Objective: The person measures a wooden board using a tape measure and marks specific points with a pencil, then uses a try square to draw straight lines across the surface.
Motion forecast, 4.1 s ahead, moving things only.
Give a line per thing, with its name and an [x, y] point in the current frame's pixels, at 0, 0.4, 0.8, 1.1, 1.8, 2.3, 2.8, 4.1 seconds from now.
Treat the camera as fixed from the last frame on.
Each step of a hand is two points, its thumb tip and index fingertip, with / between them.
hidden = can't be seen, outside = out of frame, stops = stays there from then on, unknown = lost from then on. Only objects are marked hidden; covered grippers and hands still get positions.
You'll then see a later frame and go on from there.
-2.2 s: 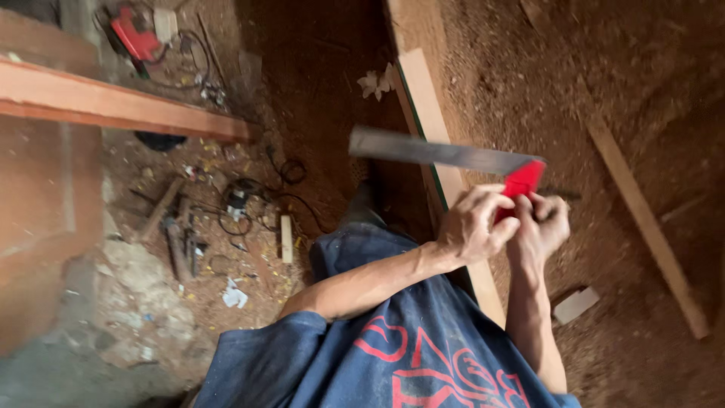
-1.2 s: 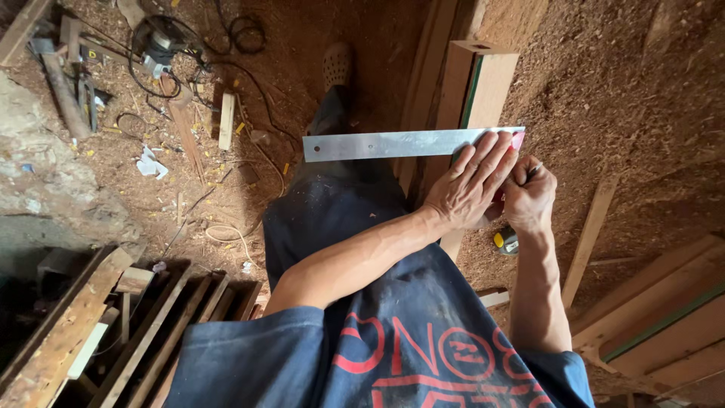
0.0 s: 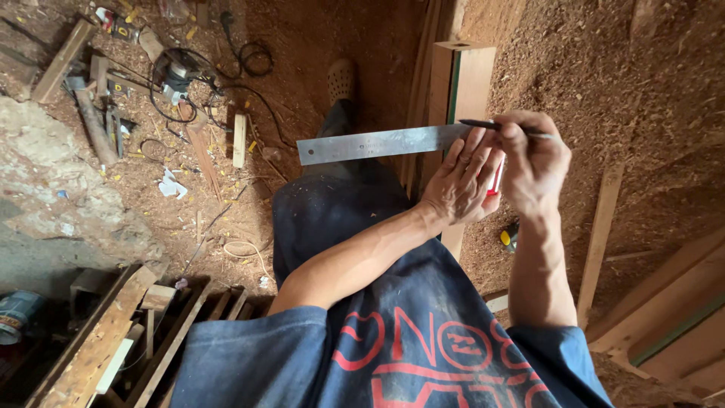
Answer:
steel try square with red handle: [419, 139] [421, 138] [421, 134] [420, 134] [422, 110] [421, 107] [423, 105] [515, 353]
black pencil: [506, 129] [533, 119] [533, 124] [514, 123] [564, 111] [567, 107] [527, 94] [459, 384]
wooden board with one green stripe: [458, 156] [458, 156] [458, 156] [458, 156] [458, 156] [458, 156] [458, 156] [404, 204]
left hand: [496, 193]/[499, 144] [497, 192]/[499, 138] [501, 189]/[498, 138] [498, 188]/[497, 139] [505, 172]/[502, 113] [505, 165]/[503, 109] [501, 162]/[505, 110] [433, 292]/[460, 258]
right hand: [511, 126]/[502, 123] [541, 110]/[533, 114] [544, 117]/[536, 114] [523, 119]/[515, 118] [575, 101]/[565, 104] [578, 101]/[569, 101] [539, 86]/[528, 86] [478, 378]/[469, 392]

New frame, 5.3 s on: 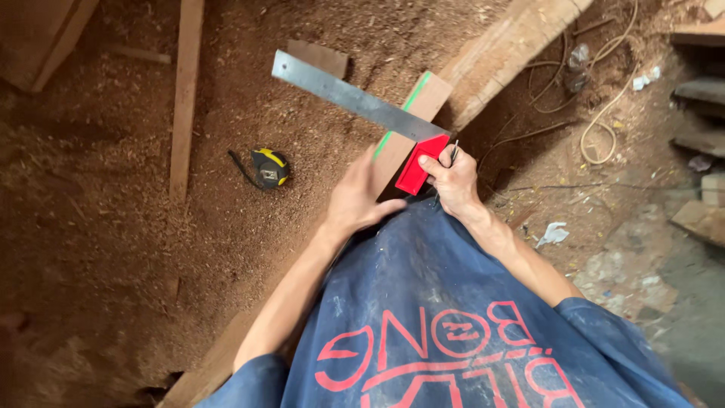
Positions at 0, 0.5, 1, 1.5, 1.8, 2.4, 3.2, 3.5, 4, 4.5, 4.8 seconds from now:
steel try square with red handle: [385, 114] [379, 106] [377, 112] [382, 103] [380, 103] [376, 95] [376, 99] [347, 141] [274, 330] [261, 297] [279, 294]
black pencil: [453, 156] [433, 186] [433, 193] [447, 178] [445, 177] [469, 146] [468, 104] [418, 160] [358, 227] [316, 274] [316, 276]
wooden board with one green stripe: [368, 181] [359, 195] [361, 211] [357, 214] [357, 214] [357, 214] [357, 214] [357, 214] [335, 216] [346, 224] [352, 228]
left hand: [397, 199]/[373, 148] [400, 199]/[380, 136] [405, 195]/[415, 148] [412, 178]/[416, 139] [411, 176]/[416, 138] [413, 178]/[417, 139] [420, 185]/[417, 143] [403, 201]/[376, 178] [307, 354]/[312, 341] [294, 318]/[303, 315] [311, 330]/[318, 324]
right hand: [423, 157]/[446, 163] [415, 155]/[419, 149] [418, 166]/[419, 158] [433, 161]/[451, 165] [431, 161]/[449, 165] [479, 114]/[473, 130] [462, 98]/[463, 95] [387, 107]/[406, 99] [327, 272]/[302, 260] [329, 281]/[310, 271] [328, 283]/[307, 274]

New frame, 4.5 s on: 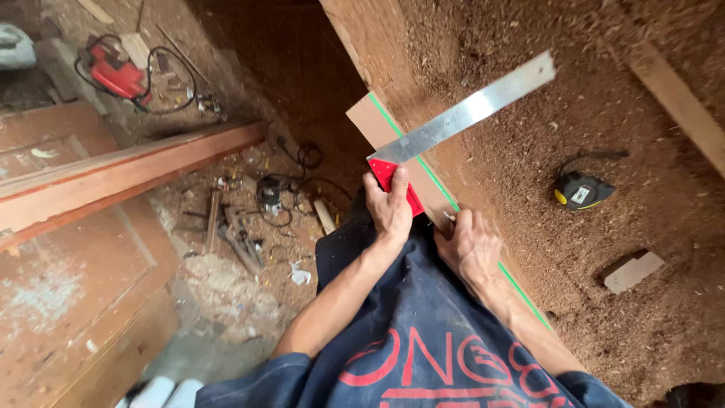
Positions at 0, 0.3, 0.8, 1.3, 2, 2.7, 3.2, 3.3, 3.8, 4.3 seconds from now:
steel try square with red handle: [444, 126] [425, 137] [425, 110] [424, 102] [418, 108] [418, 100] [413, 123] [473, 137] [660, 388] [564, 376]
black pencil: [451, 218] [453, 223] [452, 222] [452, 222] [451, 221] [374, 108] [495, 155] [493, 210] hidden hidden
wooden board with one green stripe: [459, 224] [452, 228] [447, 224] [449, 222] [455, 220] [467, 203] [467, 203] [467, 203] [447, 205] [461, 179]
left hand: [403, 170]/[390, 166] [373, 179]/[368, 178] [378, 162]/[374, 157] [372, 156]/[369, 158] [376, 156]/[372, 160] [374, 153]/[368, 157] [390, 160]/[380, 162] [428, 188]/[414, 179] [502, 340]/[535, 328] [491, 253]/[534, 244]
right hand: [438, 230]/[459, 214] [438, 232]/[457, 209] [438, 229]/[457, 211] [436, 228]/[457, 217] [433, 228]/[452, 211] [368, 100]/[376, 101] [493, 135]/[497, 128] [526, 176]/[509, 170] [625, 365]/[606, 363] [609, 378]/[591, 376]

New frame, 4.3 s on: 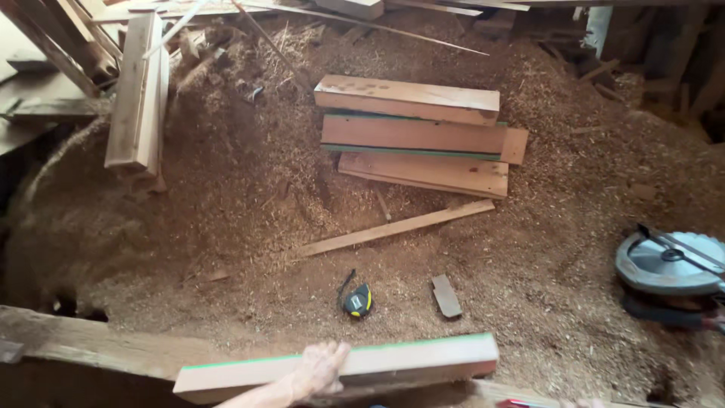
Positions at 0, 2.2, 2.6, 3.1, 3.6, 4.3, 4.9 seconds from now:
steel try square with red handle: [530, 403] hidden [401, 345] [391, 368] [396, 375] outside outside
wooden board with one green stripe: [338, 369] [297, 72] hidden hidden hidden hidden hidden
wooden board with two green edges: [135, 91] [176, 242] [205, 314] [201, 310] [253, 350] [230, 316] [282, 353]
left hand: [338, 383]/[344, 348] [174, 349]/[185, 326] outside [198, 353]/[169, 351] [244, 325]/[196, 321] [239, 353]/[270, 316] [280, 383]/[321, 339]

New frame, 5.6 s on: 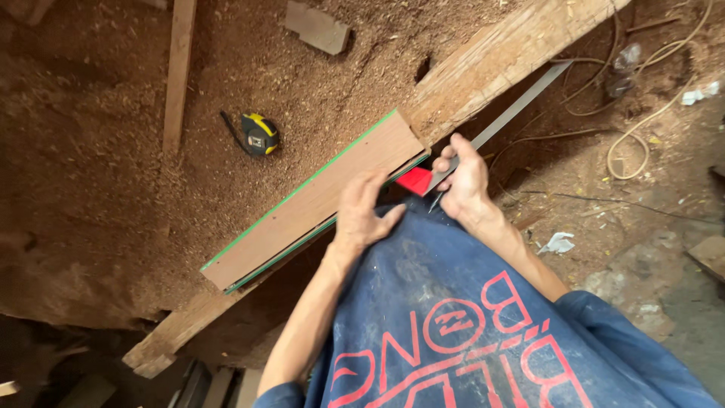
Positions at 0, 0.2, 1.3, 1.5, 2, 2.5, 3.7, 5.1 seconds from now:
steel try square with red handle: [489, 131] [485, 145] [336, 196] [335, 197] [335, 198] [340, 198] [345, 227] [340, 192]
black pencil: [438, 199] [439, 205] [439, 135] [423, 127] [414, 127] [466, 135] [440, 135] [427, 134]
left hand: [398, 205]/[382, 173] [414, 198]/[418, 180] [300, 226]/[305, 233] [300, 227]/[303, 232] [301, 228]/[305, 233] [314, 224]/[313, 235] [301, 252]/[294, 247] [308, 211]/[299, 218]
right hand: [460, 135]/[451, 150] [454, 144]/[449, 158] [456, 113]/[437, 128] [409, 135]/[416, 123] [404, 128]/[404, 124] [449, 137]/[454, 131] [411, 154]/[434, 156] [404, 136]/[412, 132]

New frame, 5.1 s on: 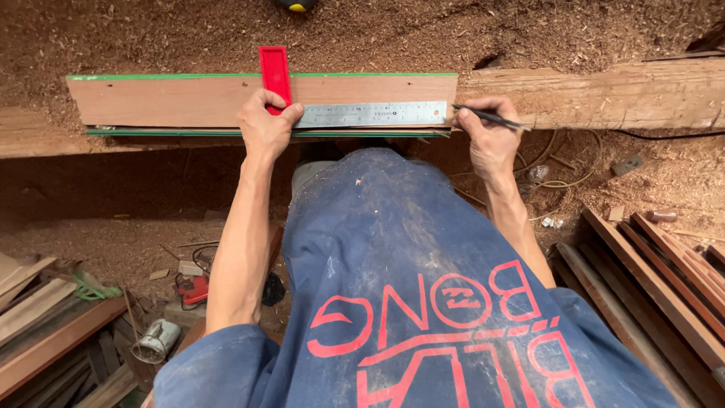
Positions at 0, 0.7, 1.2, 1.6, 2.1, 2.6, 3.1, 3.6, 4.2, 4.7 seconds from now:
steel try square with red handle: [346, 114] [345, 115] [345, 117] [344, 117] [320, 110] [324, 110] stops
black pencil: [489, 117] [458, 95] [455, 93] [455, 94] [499, 111] [497, 124] [455, 107] [423, 91] [424, 89] [430, 92]
left hand: [298, 108]/[282, 109] [298, 108]/[282, 108] [297, 107]/[282, 109] [297, 107]/[282, 109] [271, 100]/[254, 100] stops
right hand: [470, 103]/[475, 107] [434, 100]/[436, 99] [433, 98]/[436, 97] [433, 99]/[435, 99] [478, 99]/[482, 100] [472, 111]/[476, 111] [435, 100]/[439, 96] [400, 96]/[403, 92] [401, 96]/[404, 94] [409, 98]/[411, 96]

